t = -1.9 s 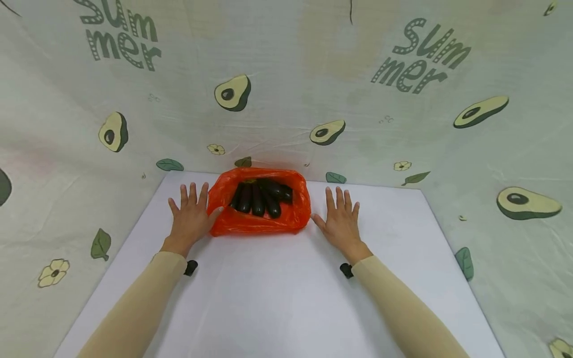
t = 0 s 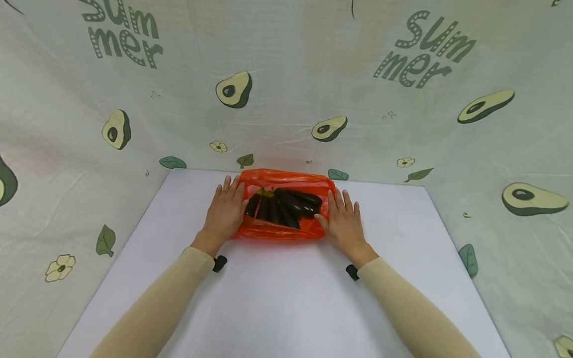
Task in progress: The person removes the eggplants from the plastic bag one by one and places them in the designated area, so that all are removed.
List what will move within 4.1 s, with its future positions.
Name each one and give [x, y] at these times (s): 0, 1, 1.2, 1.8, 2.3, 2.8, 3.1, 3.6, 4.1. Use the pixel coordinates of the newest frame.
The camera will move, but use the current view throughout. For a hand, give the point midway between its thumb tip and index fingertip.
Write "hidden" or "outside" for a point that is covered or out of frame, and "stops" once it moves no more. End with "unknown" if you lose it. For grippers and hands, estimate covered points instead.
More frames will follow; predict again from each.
red plastic bag: [285, 207] [298, 226] [297, 225] [297, 226] [298, 225] stops
left hand: [244, 193] [254, 215] [261, 216] [262, 214] [255, 213] [259, 209] unknown
right hand: [325, 204] [339, 231] [338, 229] [340, 226] [342, 225] [343, 220] [344, 216] [316, 207] [291, 210]

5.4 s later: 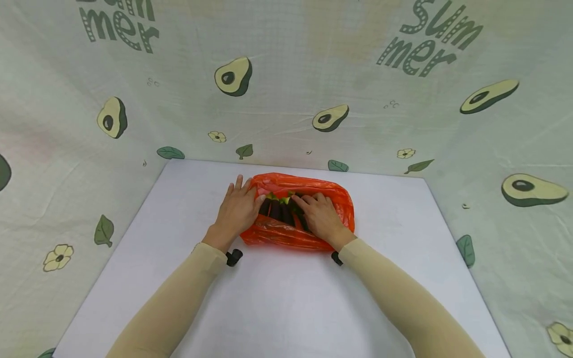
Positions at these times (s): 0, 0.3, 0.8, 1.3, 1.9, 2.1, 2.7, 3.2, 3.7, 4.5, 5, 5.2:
dark purple eggplant: [297, 207] [296, 211] [296, 209] [306, 200] [322, 192] [331, 188] [366, 182] [373, 186] [366, 198] [360, 201] stops
right hand: [299, 206] [300, 208] [301, 207] [307, 201] [322, 194] [333, 189] [374, 174] [381, 177] [372, 189] [364, 192] stops

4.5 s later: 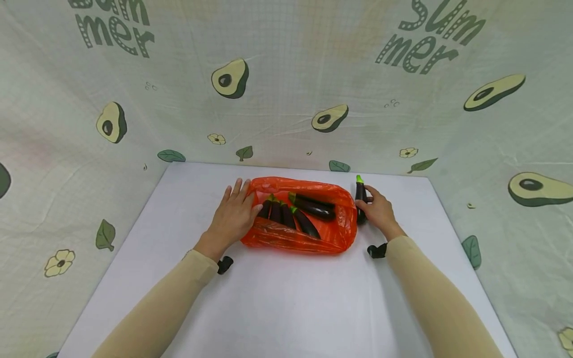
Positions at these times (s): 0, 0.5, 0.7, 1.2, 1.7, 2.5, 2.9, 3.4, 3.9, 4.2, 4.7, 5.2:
right hand: [365, 193] [364, 193] [364, 194] [366, 197] [368, 192] [335, 183] [311, 201] [301, 211] [300, 219] stops

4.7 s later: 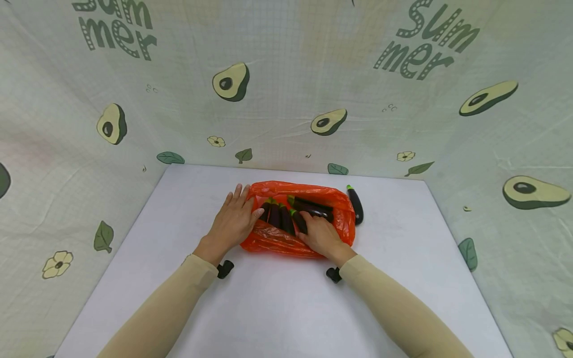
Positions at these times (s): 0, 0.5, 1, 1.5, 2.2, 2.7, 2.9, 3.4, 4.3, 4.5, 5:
dark purple eggplant: [301, 222] [299, 217] [302, 216] [308, 213] [316, 209] [331, 198] [341, 192] [362, 184] [376, 192] [375, 195] [373, 203]
right hand: [300, 225] [303, 221] [304, 220] [307, 216] [317, 206] [335, 195] [345, 189] [370, 177] [382, 185] [382, 188] [378, 195]

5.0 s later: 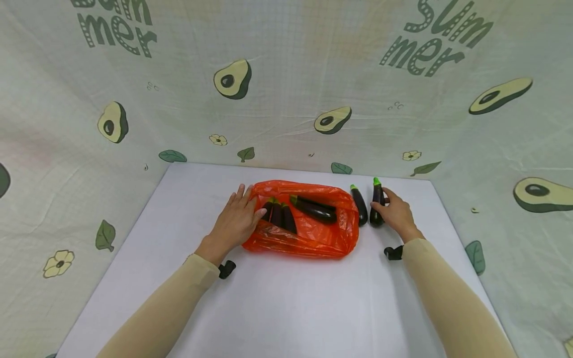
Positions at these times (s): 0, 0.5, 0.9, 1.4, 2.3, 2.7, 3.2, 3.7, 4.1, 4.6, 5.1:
dark purple eggplant: [314, 210] [314, 210] [314, 210] [314, 210] [314, 210] [314, 210] [314, 210] [305, 210] [305, 211] [303, 214] [303, 220]
right hand: [383, 195] [380, 197] [378, 200] [379, 200] [359, 182] [328, 193] [309, 208] [307, 212] [307, 211] [308, 216] [307, 224]

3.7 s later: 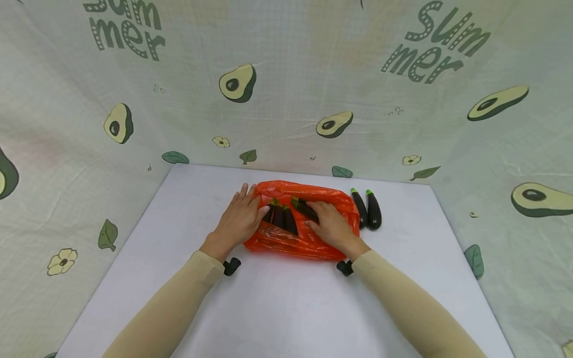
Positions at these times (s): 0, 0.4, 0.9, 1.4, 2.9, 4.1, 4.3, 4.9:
dark purple eggplant: [308, 211] [307, 212] [306, 215] [305, 221] [316, 209] [342, 199] [346, 198] [375, 185]
right hand: [308, 214] [309, 213] [309, 218] [308, 226] [319, 210] [347, 197] [351, 195] [382, 178]

